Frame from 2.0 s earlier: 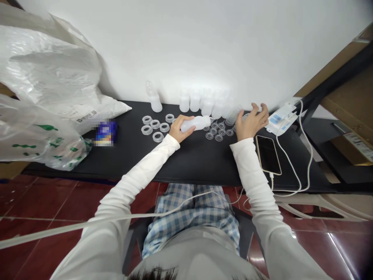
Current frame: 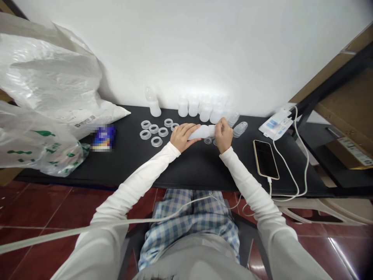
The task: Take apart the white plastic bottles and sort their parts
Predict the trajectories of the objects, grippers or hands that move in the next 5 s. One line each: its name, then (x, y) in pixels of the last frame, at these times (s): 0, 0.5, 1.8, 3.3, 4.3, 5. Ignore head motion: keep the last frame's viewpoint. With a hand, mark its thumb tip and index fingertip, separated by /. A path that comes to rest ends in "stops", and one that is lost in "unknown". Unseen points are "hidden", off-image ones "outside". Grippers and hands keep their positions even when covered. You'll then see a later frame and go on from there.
white plastic bottle: (202, 132) (165, 106) stops
white screw ring: (168, 123) (168, 123) (171, 122) (200, 130) stops
clear dome cap: (216, 131) (167, 93) (163, 94) stops
left hand: (201, 139)/(198, 126) (170, 113)/(161, 106) (171, 125)/(171, 124) (202, 130)/(200, 128) stops
right hand: (220, 120)/(215, 126) (202, 132)/(202, 134) (202, 131)/(200, 129) (203, 130)/(204, 126) (205, 129)/(204, 127) (200, 131)/(204, 130)

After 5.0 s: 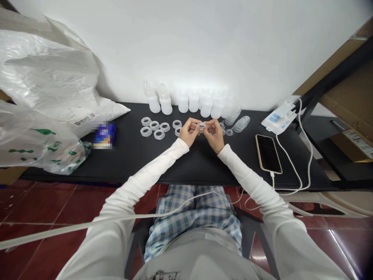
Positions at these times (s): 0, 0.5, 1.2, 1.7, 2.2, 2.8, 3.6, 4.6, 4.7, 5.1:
white plastic bottle: (183, 103) (183, 103) (183, 103) (184, 99) (193, 122) (188, 126) (193, 131) (199, 131) stops
white screw ring: (202, 126) (202, 124) (205, 125) (210, 122) (210, 121) (203, 125) (205, 131) (212, 132) (213, 131) (213, 128)
clear silicone nipple: (202, 128) (203, 127) (209, 123) (214, 120) (214, 120) (208, 125) hidden hidden hidden (217, 126)
left hand: (204, 125)/(200, 124) (204, 126)/(199, 124) (188, 116)/(185, 108) (188, 106)/(182, 101) (196, 130)/(194, 116) (182, 111)/(187, 126) (191, 121)/(193, 126) (199, 132)/(198, 124) stops
right hand: (202, 126)/(205, 125) (203, 125)/(205, 124) (208, 121)/(210, 123) (215, 118)/(215, 120) (215, 118)/(212, 116) (207, 128)/(205, 123) (203, 130)/(201, 126) (214, 121)/(211, 128) (216, 119)/(211, 128) (223, 113)/(215, 119)

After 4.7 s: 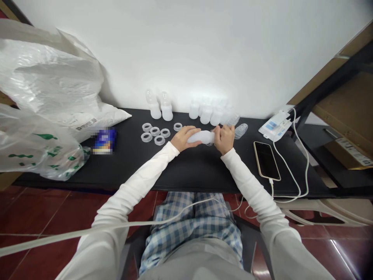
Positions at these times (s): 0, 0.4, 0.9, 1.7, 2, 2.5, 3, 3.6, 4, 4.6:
white plastic bottle: (200, 138) (201, 136) (191, 130) (189, 133) (195, 136) (201, 134) (186, 113) (179, 109) stops
white screw ring: (213, 138) (213, 135) (203, 128) (200, 132) (208, 134) (212, 133) (192, 106) (178, 103) stops
clear silicone nipple: hidden (217, 133) (207, 126) (205, 131) hidden hidden hidden hidden hidden hidden
clear dome cap: hidden hidden (237, 120) (208, 132) (215, 134) (215, 133) (195, 100) (177, 99) stops
left hand: (201, 141)/(199, 131) (199, 140)/(199, 131) (184, 123)/(187, 125) (184, 121)/(186, 130) (196, 132)/(194, 131) (203, 140)/(200, 126) (189, 119)/(181, 111) (185, 112)/(177, 112) (181, 116)/(176, 111) (179, 128)/(181, 124)
right hand: (215, 126)/(211, 134) (222, 121)/(214, 126) (232, 119)/(237, 114) (204, 135)/(201, 127) (212, 128)/(209, 130) (213, 126)/(211, 128) (215, 125)/(212, 125) (201, 143)/(204, 143) (207, 142)/(204, 140) (205, 132)/(200, 132)

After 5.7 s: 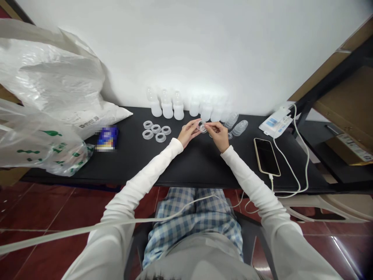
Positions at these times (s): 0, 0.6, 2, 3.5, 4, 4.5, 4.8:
white plastic bottle: (194, 107) (194, 107) (194, 107) (194, 107) (196, 104) (195, 125) (190, 126)
white screw ring: (202, 128) (202, 129) (200, 128) (213, 126) (214, 124) (207, 122) (204, 125)
clear silicone nipple: (204, 128) (202, 130) (201, 130) (216, 125) (217, 123) (211, 122) (210, 125)
left hand: (199, 122)/(201, 120) (204, 126)/(203, 124) (201, 128)/(196, 127) (196, 117)/(191, 104) (199, 110)/(191, 105) (196, 132)/(195, 119) (194, 133)/(193, 120)
right hand: (205, 126)/(205, 125) (203, 126)/(206, 124) (201, 128)/(203, 126) (218, 119)/(217, 124) (219, 119)/(218, 122) (211, 124)/(211, 120) (208, 129)/(208, 124)

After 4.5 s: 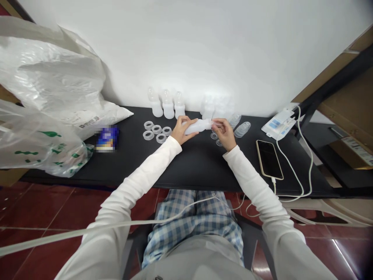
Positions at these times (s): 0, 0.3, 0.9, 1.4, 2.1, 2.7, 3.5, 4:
white plastic bottle: (196, 127) (192, 128) (190, 133) (189, 135) (188, 137) (195, 134) (203, 136) (196, 131)
white screw ring: (209, 124) (206, 127) (203, 129) (202, 132) (201, 135) (208, 133) (214, 136) (206, 128)
clear silicone nipple: (213, 124) (211, 127) (208, 129) (207, 132) (207, 135) (212, 132) (212, 128) (211, 126)
left hand: (197, 133)/(196, 119) (196, 134)/(195, 121) (193, 125)/(192, 131) (193, 127)/(193, 132) (192, 126)/(194, 135) (199, 138)/(198, 129) (199, 138)/(207, 135) (197, 136)/(195, 124)
right hand: (213, 126)/(213, 121) (210, 130)/(210, 125) (208, 132)/(206, 127) (204, 138)/(202, 127) (202, 139)/(199, 130) (209, 129)/(209, 126) (218, 124)/(211, 134) (234, 119)/(237, 111)

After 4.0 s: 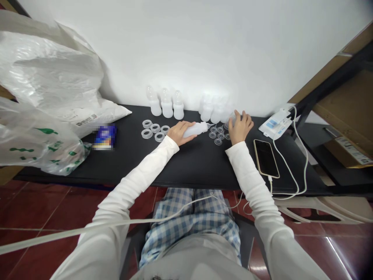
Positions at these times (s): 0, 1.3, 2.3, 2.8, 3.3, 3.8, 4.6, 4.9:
white plastic bottle: (194, 130) (195, 135) (178, 112) (154, 109) stops
white screw ring: (205, 127) (207, 134) (183, 107) (153, 101) (154, 105) stops
white screw ring: hidden hidden (186, 129) (186, 129) (186, 129) (189, 127) (199, 130) (199, 130)
clear dome cap: (234, 117) (213, 132) (188, 103) (151, 96) (153, 99) stops
left hand: (195, 135)/(194, 123) (200, 136)/(198, 131) (180, 119)/(173, 108) (159, 114)/(152, 109) (178, 122)/(174, 110) (191, 124)/(188, 122) (202, 130)/(199, 128) (200, 129)/(198, 128)
right hand: (232, 118)/(235, 111) (210, 124)/(210, 131) (212, 124)/(211, 120) (205, 133)/(209, 135) (212, 134)/(209, 134) (205, 129)/(200, 130) (203, 129)/(203, 127) (201, 128)/(201, 130)

